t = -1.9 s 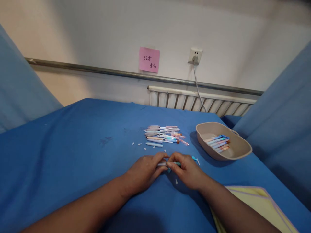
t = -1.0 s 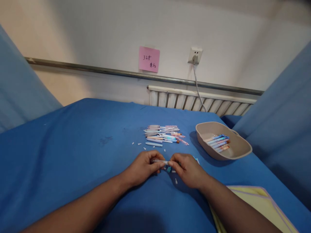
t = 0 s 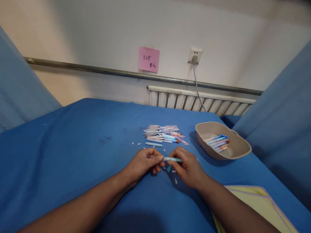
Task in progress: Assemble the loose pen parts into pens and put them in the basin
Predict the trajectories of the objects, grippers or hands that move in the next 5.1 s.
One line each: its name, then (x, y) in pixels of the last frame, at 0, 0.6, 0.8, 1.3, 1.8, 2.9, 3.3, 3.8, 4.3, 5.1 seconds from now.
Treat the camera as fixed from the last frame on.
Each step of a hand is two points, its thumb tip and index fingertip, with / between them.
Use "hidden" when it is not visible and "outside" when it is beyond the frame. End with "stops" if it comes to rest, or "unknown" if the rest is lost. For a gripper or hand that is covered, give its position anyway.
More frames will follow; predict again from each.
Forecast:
light blue upper pen tube with teal end: (173, 159) (173, 157) (174, 159) (175, 160) (177, 161) (178, 162) (175, 159) (177, 164) (175, 160) (174, 153)
left hand: (166, 157)/(162, 161) (164, 157)/(162, 158) (166, 158)/(162, 159) (165, 161)/(163, 159) (164, 162)/(163, 162) (164, 162)/(163, 162) (164, 160)/(162, 161) (165, 166)/(166, 165) (165, 164)/(166, 167) (166, 162)/(167, 161)
right hand: (170, 162)/(170, 162) (169, 162)/(170, 159) (171, 161)/(170, 162) (168, 161)/(170, 161) (169, 160)/(171, 166) (169, 160)/(171, 167) (169, 162)/(170, 162) (168, 163)/(169, 169) (169, 163)/(169, 165) (171, 157)/(171, 155)

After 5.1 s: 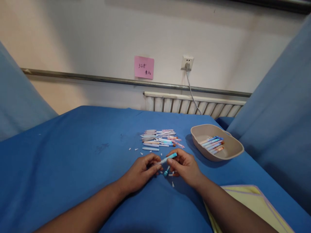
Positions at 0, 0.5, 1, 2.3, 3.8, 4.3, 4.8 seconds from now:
pale gray pen barrel with refill: (158, 164) (158, 163) (158, 158) (158, 159) (159, 161) (155, 166) (154, 167)
light blue upper pen tube with teal end: (170, 157) (174, 153) (185, 145) (177, 155) stops
white and pink upper pen tube: hidden (176, 171) (176, 171) (176, 153) (180, 152) (176, 160) (173, 164)
left hand: (163, 166)/(163, 166) (163, 162)/(163, 164) (159, 159)/(161, 158) (158, 161)/(161, 161) (161, 163)/(163, 163) (162, 167)/(166, 163) (163, 169)/(163, 169)
right hand: (167, 161)/(167, 159) (173, 153)/(173, 155) (183, 145)/(182, 148) (180, 153)/(179, 156) (178, 149)/(179, 154) (170, 161)/(173, 163) (169, 167)/(170, 167)

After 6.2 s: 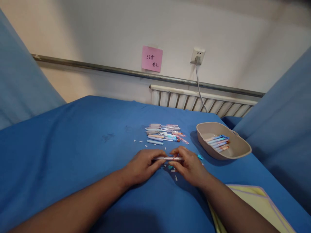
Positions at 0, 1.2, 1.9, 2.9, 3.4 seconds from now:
pale gray pen barrel with refill: (159, 159) (160, 157) (166, 158) (158, 156) (161, 156)
white and pink upper pen tube: (174, 159) (174, 158) (175, 158) (173, 154) (174, 149)
left hand: (166, 162)/(169, 162) (166, 160)/(169, 161) (166, 162)/(169, 162) (164, 162)/(166, 148) (166, 155)/(165, 161)
right hand: (172, 162)/(172, 160) (173, 160)/(173, 162) (170, 160)/(173, 163) (174, 153)/(177, 158) (181, 145)/(179, 152)

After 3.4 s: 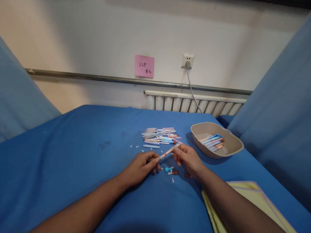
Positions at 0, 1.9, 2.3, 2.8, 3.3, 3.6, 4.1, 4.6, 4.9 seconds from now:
light blue pen barrel: (151, 146) (151, 146) (151, 146) (153, 146) (148, 147) (142, 141) (142, 145) (146, 148) (148, 149)
white ink refill: hidden hidden hidden hidden (159, 145) (165, 143) (167, 147) stops
left hand: (162, 159)/(162, 165) (215, 138)/(210, 137) (149, 141)/(148, 144) (150, 149)/(154, 147) (149, 149)/(149, 148) (146, 141)/(144, 140) (146, 142)/(145, 141) (150, 147)/(150, 147) (151, 149)/(152, 149)
right hand: (175, 147)/(174, 155) (170, 152)/(167, 153) (176, 141)/(177, 146) (174, 147)/(172, 145) (168, 147)/(166, 147) (172, 147)/(169, 147) (175, 147)/(176, 151) stops

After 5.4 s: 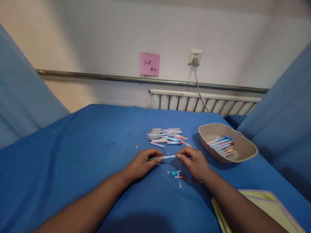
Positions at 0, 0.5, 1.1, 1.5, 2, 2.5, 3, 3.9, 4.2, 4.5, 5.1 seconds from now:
light blue upper pen tube with teal end: hidden hidden hidden (184, 156) (182, 152) (183, 152) (180, 157) (177, 161) (177, 164) (177, 157) (174, 153)
light blue pen barrel: (155, 159) (167, 166) (165, 165) (155, 153) (155, 156) (163, 158) (162, 162) (163, 165) (162, 165) (167, 163) (164, 172)
white ink refill: (168, 157) (172, 162) (173, 157) (162, 143) (163, 144) (172, 154) hidden hidden hidden hidden hidden
left hand: (163, 160)/(165, 160) (171, 165)/(172, 166) (169, 163)/(169, 165) (160, 149)/(160, 150) (161, 150)/(161, 153) (166, 160)/(166, 158) (167, 163)/(168, 164) (169, 165)/(169, 166) (169, 166)/(170, 167) (170, 166)/(172, 167) (173, 169)/(171, 168)
right hand: (177, 155)/(177, 159) (173, 158)/(173, 161) (182, 147)/(181, 154) (187, 154)/(185, 151) (184, 154)/(183, 154) (180, 152)/(180, 154) (177, 159)/(176, 159) (173, 164)/(174, 164) (172, 166)/(173, 163) (172, 162)/(172, 158) (173, 163)/(170, 157)

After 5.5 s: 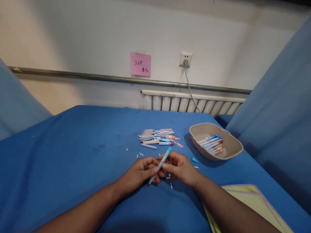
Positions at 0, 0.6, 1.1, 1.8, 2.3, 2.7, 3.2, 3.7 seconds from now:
light blue upper pen tube with teal end: (166, 156) (160, 150) (158, 147) (159, 161) (163, 162) (165, 160) (165, 164) (165, 165)
light blue pen barrel: (155, 175) (153, 164) (150, 162) (151, 163) (153, 164) (154, 167) (151, 181) (149, 184)
teal pen top with white stem: (165, 174) (165, 174) (167, 174) (177, 149) (174, 155) (175, 154) (173, 155) (173, 157)
left hand: (163, 169)/(162, 172) (159, 162)/(156, 161) (155, 157)/(155, 156) (159, 167)/(153, 161) (160, 168)/(155, 163) (161, 171)/(157, 166) (163, 176)/(161, 174) (163, 173)/(161, 174)
right hand: (162, 168)/(161, 163) (175, 152)/(178, 155) (170, 175)/(166, 169) (179, 149)/(177, 146) (177, 155)/(173, 151) (178, 155)/(174, 151) (174, 150)/(175, 153) (173, 151)/(175, 154)

